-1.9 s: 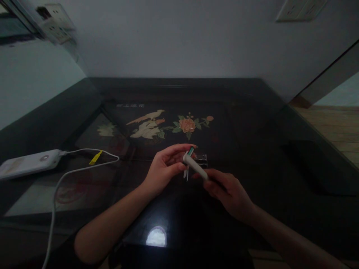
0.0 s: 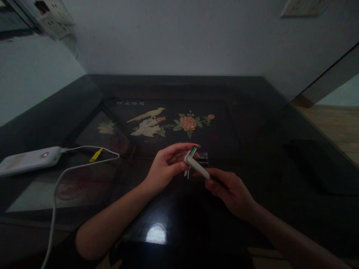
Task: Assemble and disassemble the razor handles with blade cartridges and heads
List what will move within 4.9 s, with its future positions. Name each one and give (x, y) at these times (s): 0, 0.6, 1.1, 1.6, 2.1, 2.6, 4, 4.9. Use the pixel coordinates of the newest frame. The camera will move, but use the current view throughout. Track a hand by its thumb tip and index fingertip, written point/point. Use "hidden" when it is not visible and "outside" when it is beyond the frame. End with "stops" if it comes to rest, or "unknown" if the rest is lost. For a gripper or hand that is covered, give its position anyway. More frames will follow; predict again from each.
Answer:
white cleaning brush: (209, 177) (212, 166) (210, 171) (211, 168) (212, 168) (210, 176) (212, 166) (236, 140)
green-striped razor cartridge: (192, 153) (189, 156) (191, 150) (188, 156) (190, 156) (192, 152) (189, 155) (183, 144)
left hand: (190, 165)/(194, 146) (190, 165)/(192, 145) (189, 161)/(192, 142) (190, 164)/(192, 145) (191, 166)/(193, 144) (191, 163)/(194, 145) (192, 164)/(193, 144) (179, 147)/(193, 140)
right hand: (204, 179)/(193, 177) (208, 168)/(198, 167) (205, 175)/(196, 174) (207, 171)/(197, 171) (208, 171)/(197, 170) (204, 179)/(195, 178) (207, 170)/(196, 169) (234, 145)/(229, 139)

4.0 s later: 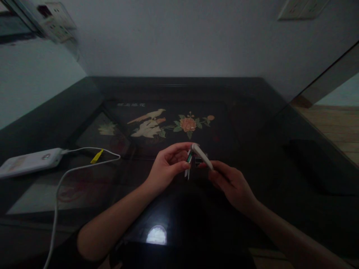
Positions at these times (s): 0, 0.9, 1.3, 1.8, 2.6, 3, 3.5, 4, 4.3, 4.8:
white cleaning brush: (212, 167) (236, 141) (229, 148) (229, 175) (216, 152) stops
green-striped razor cartridge: (190, 157) (184, 145) (184, 152) (187, 155) (206, 174) (208, 179) (207, 174) (203, 170) (200, 175) (200, 173)
left hand: (192, 166)/(193, 146) (180, 149)/(193, 142) (177, 150)/(193, 154) (180, 151)/(194, 157) (205, 183)/(210, 176) (208, 185)/(212, 180) (206, 175)/(211, 170) (201, 165)/(201, 165) (203, 171)/(199, 174) (201, 169)/(196, 172)
right hand: (207, 171)/(197, 170) (233, 146)/(229, 141) (229, 147)/(223, 152) (224, 163)/(217, 154) (216, 171)/(210, 168) (207, 182)/(204, 177) (212, 173)/(204, 170) (209, 171)/(204, 168) (207, 175)/(200, 172) (202, 175)/(202, 160)

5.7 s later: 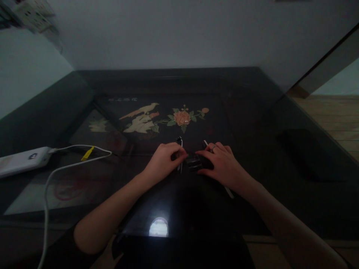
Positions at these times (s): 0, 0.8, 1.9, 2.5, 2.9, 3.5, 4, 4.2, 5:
left hand: (186, 156)/(186, 158) (191, 160)/(191, 162) (191, 174)/(193, 156) stops
right hand: (198, 170)/(196, 153) (198, 174)/(196, 159) (199, 170)/(198, 156) (198, 167)/(195, 162) (198, 161)/(195, 162) stops

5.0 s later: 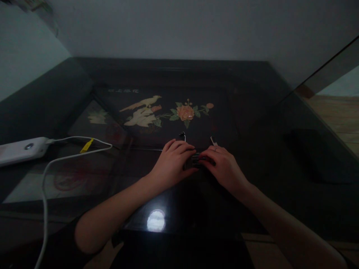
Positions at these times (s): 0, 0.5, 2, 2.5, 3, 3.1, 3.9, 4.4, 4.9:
green-striped razor cartridge: (197, 158) (198, 157) (201, 155) (202, 155) (203, 161) (203, 162) (204, 159) (202, 160) (207, 155)
silver and black razor handle: (183, 138) (183, 138) (183, 138) (183, 138) (183, 138) (183, 138) (183, 138) (186, 153) (181, 144)
clear plastic cartridge case: (194, 161) (194, 160) (200, 159) (201, 152) stops
left hand: (196, 169)/(197, 153) (196, 168)/(198, 152) (198, 162)/(199, 155) (197, 158)/(196, 154) (200, 164)/(198, 156) (200, 164)/(198, 156) (177, 139)/(175, 135) (187, 152)/(180, 152) (184, 145)/(180, 145)
right hand: (201, 160)/(199, 160) (200, 161)/(200, 161) (201, 158)/(202, 159) (206, 151)/(201, 145) (212, 166)/(195, 163) (213, 166)/(195, 162) (211, 165)/(195, 157) (207, 167)/(195, 158) (210, 162)/(199, 152)

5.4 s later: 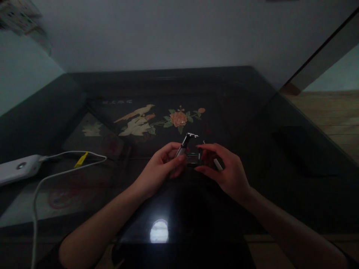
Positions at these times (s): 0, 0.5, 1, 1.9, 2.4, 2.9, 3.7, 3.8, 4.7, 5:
green-striped razor cartridge: (201, 157) (208, 152) (213, 158) stops
silver and black razor handle: (183, 148) (183, 146) (193, 159) (193, 155) (193, 155) stops
left hand: (190, 156)/(188, 153) (187, 153)/(187, 153) (190, 167)/(191, 163) (188, 164)/(195, 156) (188, 164)/(194, 159) (189, 163)/(193, 159) (190, 165)/(195, 160) stops
right hand: (194, 166)/(196, 150) (203, 162)/(201, 147) (209, 171)/(205, 147) (205, 172)/(206, 147) (204, 172)/(206, 147) (203, 172)/(206, 147) stops

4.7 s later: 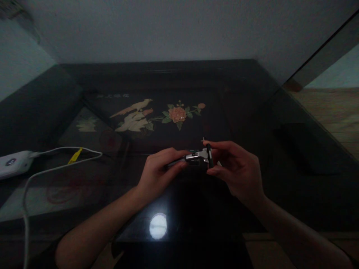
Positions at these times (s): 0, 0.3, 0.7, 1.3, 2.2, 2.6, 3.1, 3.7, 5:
green-striped razor cartridge: (210, 156) (210, 156) (210, 156) (211, 160) (205, 151) (204, 152) (202, 156) (202, 160) (184, 151)
silver and black razor handle: (190, 158) (189, 158) (189, 157) (190, 160) (188, 154) (191, 178) (192, 177) (192, 177) (184, 163)
left hand: (188, 162)/(193, 157) (187, 164)/(192, 158) (186, 162)/(190, 157) (187, 164)/(192, 160) (188, 159)/(195, 163) (196, 169)/(201, 175) (198, 170)/(204, 177) (198, 175)/(204, 172) (193, 168)/(191, 160)
right hand: (202, 168)/(204, 146) (201, 169)/(203, 147) (201, 171)/(203, 144) (203, 176)/(207, 149) (199, 171)/(206, 148) (201, 159)/(202, 154) (198, 161)/(198, 156) (200, 162)/(199, 157) (188, 170)/(186, 164)

